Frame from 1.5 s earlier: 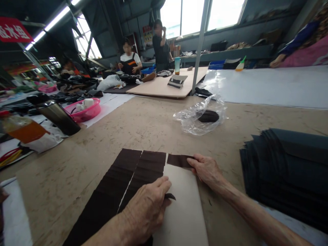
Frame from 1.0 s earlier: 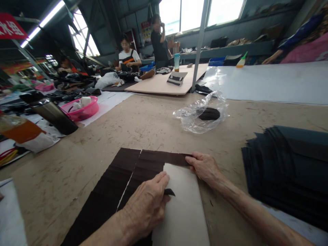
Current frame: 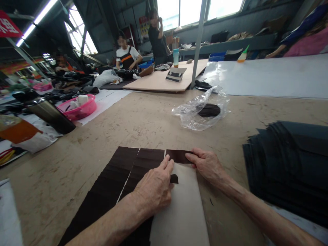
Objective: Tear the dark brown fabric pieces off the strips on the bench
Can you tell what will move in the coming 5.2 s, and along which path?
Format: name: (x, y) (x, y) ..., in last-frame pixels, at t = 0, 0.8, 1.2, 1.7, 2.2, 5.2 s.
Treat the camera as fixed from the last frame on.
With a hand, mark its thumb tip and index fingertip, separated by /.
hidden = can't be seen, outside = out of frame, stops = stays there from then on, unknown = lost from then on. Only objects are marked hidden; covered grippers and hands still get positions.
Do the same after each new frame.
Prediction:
bunch of dark brown fabric pieces: (173, 180) (173, 179) (173, 178) (174, 176) (155, 171) (206, 215)
left hand: (171, 186)/(174, 160) (173, 182)/(176, 164) (174, 180)/(176, 169) (175, 178)/(176, 169) (166, 165)/(167, 170) (230, 219)/(220, 206)
right hand: (185, 153)/(185, 156) (188, 154)/(189, 155) (190, 153)/(191, 152) (191, 155)/(193, 155) (202, 151)/(203, 151) outside

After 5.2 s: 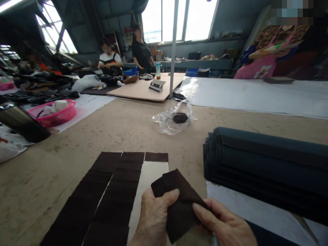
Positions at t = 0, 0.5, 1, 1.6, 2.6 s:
bunch of dark brown fabric pieces: (167, 191) (156, 196) (147, 201) (144, 187) (150, 180)
dark brown fabric piece: (189, 197) (170, 176) (160, 163) (154, 159) (156, 160)

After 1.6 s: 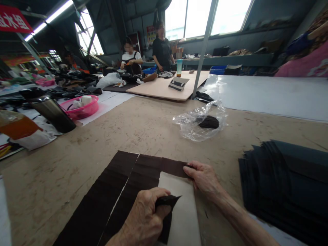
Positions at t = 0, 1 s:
bunch of dark brown fabric pieces: (166, 207) (172, 196)
left hand: (167, 207)/(177, 196) (169, 195)/(175, 196)

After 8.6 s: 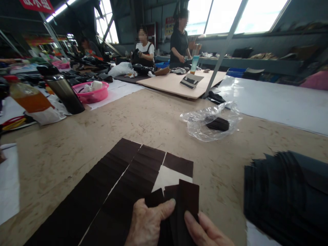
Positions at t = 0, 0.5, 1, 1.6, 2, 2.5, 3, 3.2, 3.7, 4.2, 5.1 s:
bunch of dark brown fabric pieces: (167, 213) (162, 209) (163, 196) (174, 203) (175, 190) (175, 190) (174, 192) (172, 192) (164, 201) (161, 208) (164, 202)
dark brown fabric piece: (189, 205) (182, 207) (183, 182) (178, 168) (180, 168) (180, 168) (180, 168) (179, 168) (179, 169) (179, 169) hidden
dark brown fabric piece: hidden hidden hidden hidden hidden hidden hidden hidden (173, 198) (179, 192) (177, 172)
left hand: (173, 195)/(168, 195) (174, 211)/(172, 209) (167, 177)/(167, 178) (172, 206)/(178, 205) (173, 189)/(185, 185) (172, 189)/(171, 163) (171, 187)/(169, 163) (170, 189)/(170, 165) (168, 180)/(165, 183) (168, 188)/(164, 189) (163, 201)/(166, 192)

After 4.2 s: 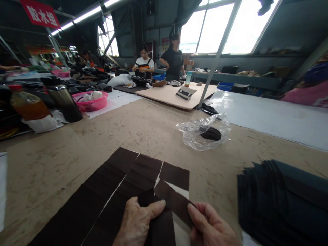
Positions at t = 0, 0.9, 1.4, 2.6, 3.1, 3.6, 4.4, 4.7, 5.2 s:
bunch of dark brown fabric pieces: (158, 219) (160, 212) (168, 206) (154, 210) (151, 228) (151, 224) (156, 192) (160, 191) (160, 190)
dark brown fabric piece: (175, 202) (173, 181) (175, 181) (173, 181) (173, 181) (173, 181) hidden hidden hidden
dark brown fabric piece: hidden hidden hidden hidden hidden (174, 207) (173, 186) stops
left hand: (164, 197)/(161, 199) (160, 211)/(163, 202) (163, 205)/(168, 208) (162, 191)/(157, 190) (159, 197)/(151, 199) (162, 195)/(154, 206) (163, 193)/(163, 180) (166, 197)/(166, 179) (165, 196)/(164, 177)
right hand: (190, 202)/(188, 211) (185, 179)/(186, 186) (185, 180)/(186, 185) (196, 192)/(192, 192) unknown

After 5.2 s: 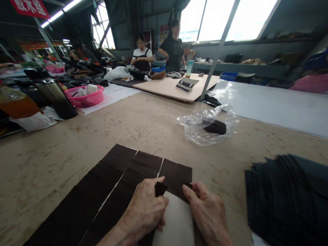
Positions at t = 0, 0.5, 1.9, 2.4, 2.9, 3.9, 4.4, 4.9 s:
bunch of dark brown fabric pieces: (160, 190) (160, 193) (155, 229) (155, 234) (151, 224) (165, 205) stops
dark brown fabric piece: hidden hidden hidden (168, 228) (176, 212) (173, 192) (176, 192) (176, 193)
left hand: (166, 198)/(165, 175) (167, 200)/(163, 175) (163, 218)/(160, 197) (171, 225)/(173, 216) (161, 208)/(158, 206) (163, 204)/(171, 208) (161, 207)/(168, 197) (160, 209)/(167, 196)
right hand: (187, 185)/(186, 191) (192, 187)/(192, 196) unknown

